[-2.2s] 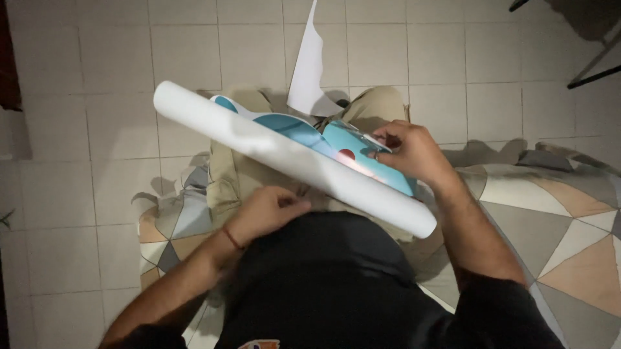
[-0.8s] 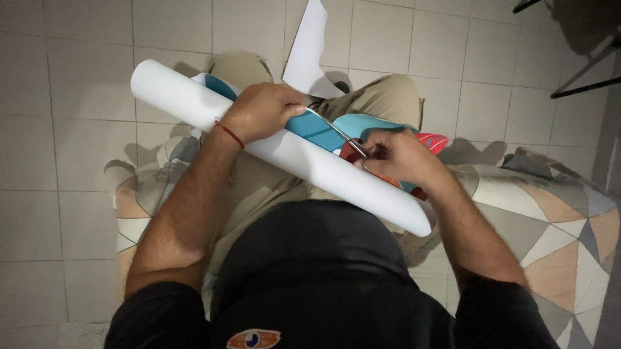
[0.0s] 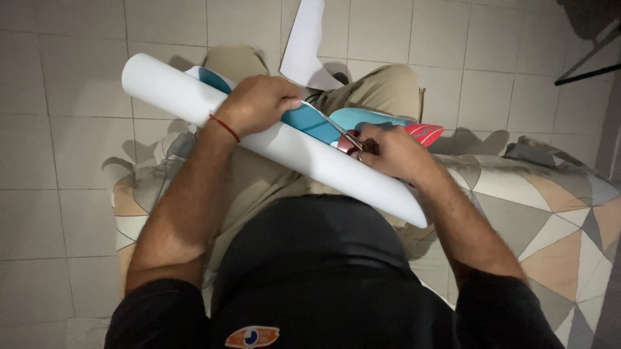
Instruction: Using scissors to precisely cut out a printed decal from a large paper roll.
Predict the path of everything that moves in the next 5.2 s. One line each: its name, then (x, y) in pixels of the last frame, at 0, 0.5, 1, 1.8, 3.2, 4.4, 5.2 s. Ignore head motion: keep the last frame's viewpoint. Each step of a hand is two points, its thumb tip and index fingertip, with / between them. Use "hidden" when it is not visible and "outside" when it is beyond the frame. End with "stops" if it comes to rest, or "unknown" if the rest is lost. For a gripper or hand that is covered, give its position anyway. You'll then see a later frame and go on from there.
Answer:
metal scissors: (346, 136) (345, 137) (343, 136) (340, 130) (341, 131) (339, 129) (338, 126)
left hand: (298, 98)/(306, 93) (297, 97)/(308, 96) (300, 96)/(308, 98) (298, 99)/(309, 95) (298, 100)/(308, 95) (299, 94)/(299, 103) (299, 96)/(297, 107)
right hand: (360, 158)/(360, 144) (354, 161)/(360, 148) (354, 160)/(358, 145) (348, 156)/(354, 138) (350, 154)/(356, 139) (346, 156)/(358, 139) (344, 149)/(356, 133)

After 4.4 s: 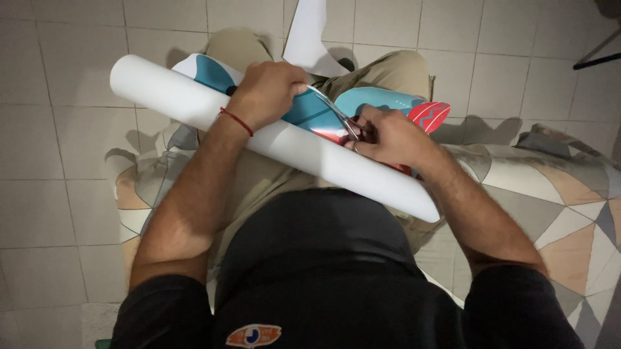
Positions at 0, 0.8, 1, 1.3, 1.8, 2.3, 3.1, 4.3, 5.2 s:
metal scissors: (343, 119) (343, 117) (341, 116) (338, 113) (337, 111) (335, 112) (336, 109) (333, 107) (329, 104)
left hand: (301, 83)/(302, 92) (301, 85)/(299, 97) (300, 84)/(295, 98) (300, 84)/(293, 99) (299, 83)/(292, 100) (299, 84)/(290, 99) (302, 87)/(297, 96) (295, 88)/(292, 90) (296, 90)/(292, 92)
right hand: (350, 148)/(363, 130) (349, 140)/(361, 124) (347, 139)/(364, 125) (341, 139)/(361, 127) (346, 139)/(362, 121) (342, 138)/(363, 125) (348, 137)/(361, 122) (347, 135)/(360, 121) (344, 138)/(357, 118)

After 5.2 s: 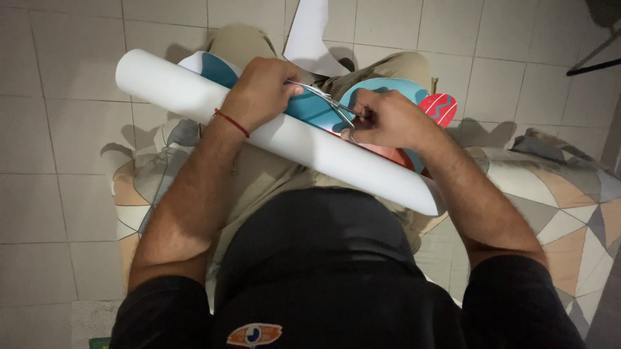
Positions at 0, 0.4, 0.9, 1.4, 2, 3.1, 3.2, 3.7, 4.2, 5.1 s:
white paper roll with colorful printed decal: (280, 133) (282, 132) (281, 132) (282, 130) (283, 129) (284, 130) (285, 130) (286, 130) (283, 131) (312, 7)
metal scissors: (334, 104) (337, 105) (336, 103) (338, 101) (336, 100) (331, 97) (332, 96) (331, 94) (339, 97) (447, 20)
left hand: (301, 89)/(296, 90) (303, 89)/(298, 87) (303, 89)/(303, 83) (285, 87)/(284, 84) (287, 86)/(284, 85) (293, 89)/(287, 86) (291, 87)/(286, 87) (291, 89)/(285, 89) (291, 90)/(271, 60) (348, 68)/outside
right hand: (348, 138)/(362, 118) (351, 133)/(367, 118) (355, 138)/(363, 117) (352, 132)/(368, 112) (351, 128)/(363, 109) (355, 129)/(362, 102) (354, 128)/(362, 100) (355, 123)/(360, 99) (355, 122)/(362, 104) (420, 70)/(443, 44)

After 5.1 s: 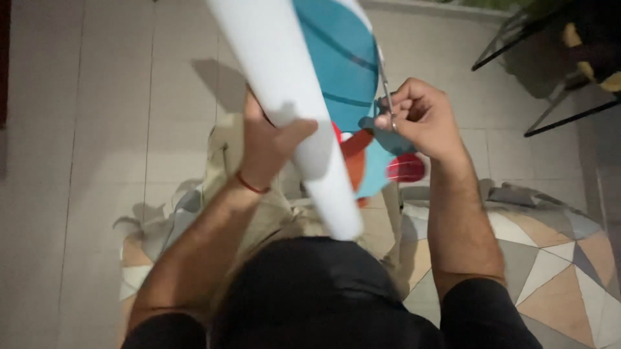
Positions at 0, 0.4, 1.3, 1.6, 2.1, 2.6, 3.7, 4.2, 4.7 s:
white paper roll with colorful printed decal: (286, 87) (314, 73) (352, 73) (361, 78) (356, 82) (356, 82) (359, 52) (365, 47) (362, 47)
metal scissors: (385, 89) (435, 71) (408, 107) (418, 104) (424, 102) (429, 104) (412, 101) (413, 100) (419, 100)
left hand: (314, 121)/(280, 79) (338, 53)/outside (364, 92)/outside (374, 104)/(360, 10) (373, 102)/(356, 7) (371, 105)/(363, 10) (356, 105)/(344, 14) (353, 104)/(350, 11) (346, 107)/(352, 17)
right hand: (374, 123)/(387, 104) (422, 126)/(413, 104) (387, 147)/(383, 124) (394, 142)/(386, 118) (400, 140)/(393, 124) (404, 141)/(400, 133) (386, 134)/(392, 124) (386, 132)/(392, 124) (395, 135)/(398, 125)

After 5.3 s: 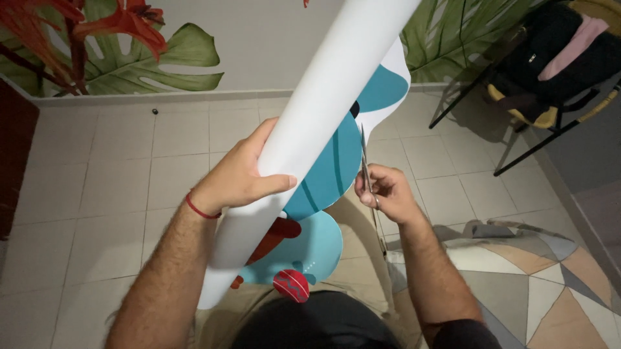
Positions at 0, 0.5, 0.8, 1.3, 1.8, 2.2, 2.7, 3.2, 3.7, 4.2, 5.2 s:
white paper roll with colorful printed decal: (301, 136) (301, 138) (301, 140) (303, 143) (304, 145) (303, 147) (301, 146) (310, 143) (296, 130) (249, 144) (291, 141)
metal scissors: (365, 165) (369, 162) (369, 161) (369, 161) (369, 162) (369, 162) (370, 174) (373, 166) (360, 152) (322, 160) (401, 172)
left hand: (291, 181)/(291, 120) (291, 183)/(294, 122) (290, 184)/(297, 123) (290, 187)/(301, 134) (291, 190)/(304, 141) (291, 189)/(304, 141) (290, 187)/(305, 140) (297, 192)/(305, 135) (299, 166)/(284, 112) (274, 169)/(213, 134) (288, 166)/(273, 108)
right hand: (355, 196)/(356, 188) (363, 192)/(362, 184) (362, 193)/(362, 186) (365, 192)/(360, 185) (370, 192)/(363, 185) (367, 191)/(365, 187) (370, 211)/(355, 192) (343, 196)/(345, 180) (333, 192)/(330, 161) (320, 186)/(332, 162) (386, 192)/(390, 178)

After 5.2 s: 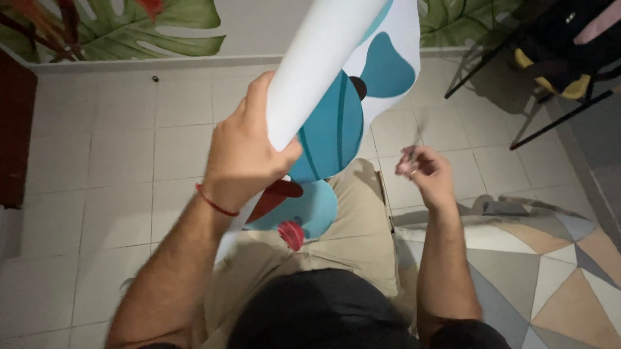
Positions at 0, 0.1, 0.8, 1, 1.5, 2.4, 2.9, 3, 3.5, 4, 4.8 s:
white paper roll with colorful printed decal: (296, 111) (297, 115) (267, 183) (265, 190) (254, 198) (300, 162) (292, 167) (282, 170) (299, 165) (313, 169) (313, 169)
metal scissors: (415, 145) (435, 140) (456, 166) (378, 171) (330, 198) (347, 184) (345, 186) (342, 188) (390, 287) (368, 279) (361, 276)
left hand: (292, 140)/(275, 74) (292, 147)/(281, 80) (284, 194)/(308, 163) (283, 206)/(305, 176) (295, 207)/(308, 194) (303, 205)/(291, 207) (300, 220)/(296, 218) (308, 227)/(303, 229) (322, 226)/(311, 227) (326, 228)/(319, 231) (327, 226)/(319, 233)
right hand: (398, 167)/(402, 152) (414, 159)/(417, 147) (404, 176)/(446, 150) (365, 190)/(392, 162) (340, 226)/(340, 195) (341, 214)/(360, 192) (344, 213)/(354, 187) (343, 216)/(353, 189) (382, 317)/(378, 287) (369, 290)/(377, 304) (365, 291)/(372, 302)

